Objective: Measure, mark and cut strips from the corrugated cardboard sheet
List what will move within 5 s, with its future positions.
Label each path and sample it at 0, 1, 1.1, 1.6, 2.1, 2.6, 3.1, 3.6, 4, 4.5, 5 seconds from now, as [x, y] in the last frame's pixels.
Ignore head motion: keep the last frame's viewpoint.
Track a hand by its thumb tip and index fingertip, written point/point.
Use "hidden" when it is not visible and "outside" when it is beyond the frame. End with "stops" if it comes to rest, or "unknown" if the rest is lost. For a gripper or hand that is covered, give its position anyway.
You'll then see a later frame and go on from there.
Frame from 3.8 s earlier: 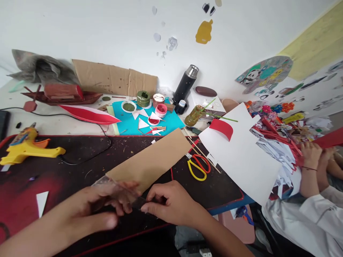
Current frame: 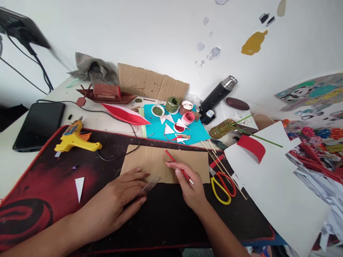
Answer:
corrugated cardboard strip: [165, 165] [172, 164] [173, 162] [173, 163] [173, 163] [174, 164] [173, 165] stops
clear plastic ruler: [137, 199] [139, 184] [136, 176] [138, 190] [146, 181] [149, 181] [159, 183] [155, 179] stops
red and black pencil: [179, 166] [180, 149] [180, 149] [182, 153] [179, 153] [183, 154] [186, 152] [196, 152] [195, 149] [190, 145] [189, 144]
left hand: [143, 197]/[154, 191] [151, 178]/[154, 184] [147, 173]/[145, 178] [139, 185]/[146, 177] [146, 187]/[159, 174] [148, 175]/[157, 163] [158, 183]/[160, 165] [155, 176]/[159, 160] stops
right hand: [176, 169]/[167, 166] [173, 152]/[166, 149] [173, 153]/[166, 150] [173, 153]/[166, 152] [172, 153]/[165, 151] [172, 153]/[165, 151] [173, 149]/[167, 148] [193, 145]/[179, 150] [196, 141]/[187, 151] [192, 141]/[182, 149] [192, 142]/[181, 148]

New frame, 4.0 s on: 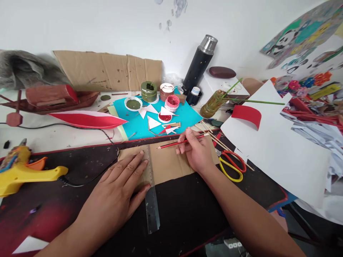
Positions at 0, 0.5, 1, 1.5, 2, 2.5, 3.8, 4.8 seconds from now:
red and black pencil: [183, 141] [180, 141] [180, 141] [178, 142] [177, 143] [177, 147] [176, 153] [176, 154]
right hand: [187, 127]/[179, 142] [182, 129]/[174, 141] [182, 130]/[172, 141] [179, 131]/[170, 143] [175, 134]/[168, 145] [175, 134]/[170, 150] [169, 142]/[167, 157] [169, 142]/[167, 158]

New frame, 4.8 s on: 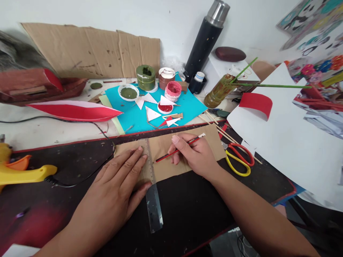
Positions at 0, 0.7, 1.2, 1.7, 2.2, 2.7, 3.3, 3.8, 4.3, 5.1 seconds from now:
clear plastic ruler: [151, 183] [151, 183] [151, 183] [151, 183] [151, 183] [128, 197] [133, 205] [156, 219] [138, 198] [134, 190]
red and black pencil: [180, 148] [179, 149] [179, 149] [179, 149] [183, 147] [181, 145] [183, 143] [184, 144] [181, 147] [176, 147]
left hand: [149, 183]/[150, 155] [148, 182]/[149, 154] [148, 182]/[150, 154] [148, 183]/[150, 155] [149, 183]/[149, 156] [126, 186]/[135, 166] [122, 195]/[137, 176] [157, 216]/[159, 187] [135, 191]/[137, 165] [131, 184]/[135, 157]
right hand: [171, 136]/[169, 153] [171, 137]/[169, 154] [170, 137]/[168, 154] [171, 137]/[169, 155] [180, 133]/[173, 151] [180, 130]/[171, 146] [183, 127]/[172, 145] [181, 130]/[173, 148] [176, 134]/[169, 150] [172, 136]/[162, 151]

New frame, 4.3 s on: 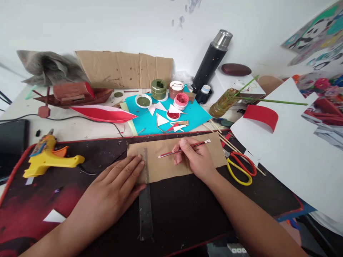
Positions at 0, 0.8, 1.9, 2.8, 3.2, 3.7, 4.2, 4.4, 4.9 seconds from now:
clear plastic ruler: [144, 191] [141, 183] stops
red and black pencil: [184, 149] [180, 149] [178, 148] [172, 151] [171, 156] stops
left hand: [142, 184]/[145, 162] [139, 179]/[144, 155] [138, 177]/[142, 156] [138, 177]/[144, 155] stops
right hand: [180, 138]/[173, 151] [176, 139]/[168, 152] [176, 138]/[167, 150] [167, 142]/[160, 154] [164, 146]/[159, 163] [162, 148]/[158, 164] stops

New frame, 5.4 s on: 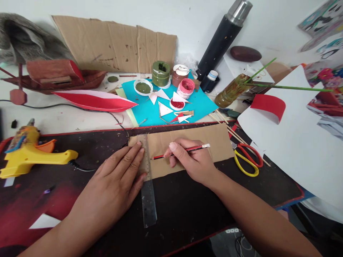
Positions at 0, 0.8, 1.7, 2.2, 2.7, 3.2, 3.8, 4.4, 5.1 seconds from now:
clear plastic ruler: [147, 178] [146, 178] [164, 204] [162, 205] [163, 210] [165, 209] [179, 181] [172, 170] [174, 171]
red and black pencil: [180, 152] [182, 150] [193, 146] [193, 145] [193, 145] [197, 142] [204, 134] [211, 131] [211, 132]
left hand: [142, 172]/[149, 149] [143, 172]/[149, 149] [156, 203]/[164, 188] [152, 203]/[163, 191] [152, 217]/[165, 207] [156, 217]/[169, 204] [179, 190]/[182, 169] [173, 176]/[176, 158] [172, 177]/[176, 158]
right hand: [170, 142]/[165, 159] [173, 140]/[167, 156] [184, 130]/[179, 151] [184, 130]/[178, 151] [184, 130]/[179, 151] [192, 124]/[184, 146] [205, 116]/[193, 137] [212, 112]/[199, 134] [209, 115]/[196, 135]

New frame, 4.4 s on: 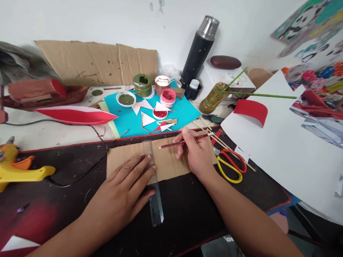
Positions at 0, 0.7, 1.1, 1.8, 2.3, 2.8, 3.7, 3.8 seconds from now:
red and black pencil: [185, 141] [185, 142] [184, 143] [185, 143] [182, 143] [183, 145] [180, 149] [180, 149]
right hand: [183, 123]/[176, 144] [181, 126]/[173, 145] [179, 127]/[171, 147] [179, 126]/[172, 145] [175, 130]/[170, 147] [175, 129]/[171, 151] [170, 135]/[167, 156] [170, 134]/[167, 156]

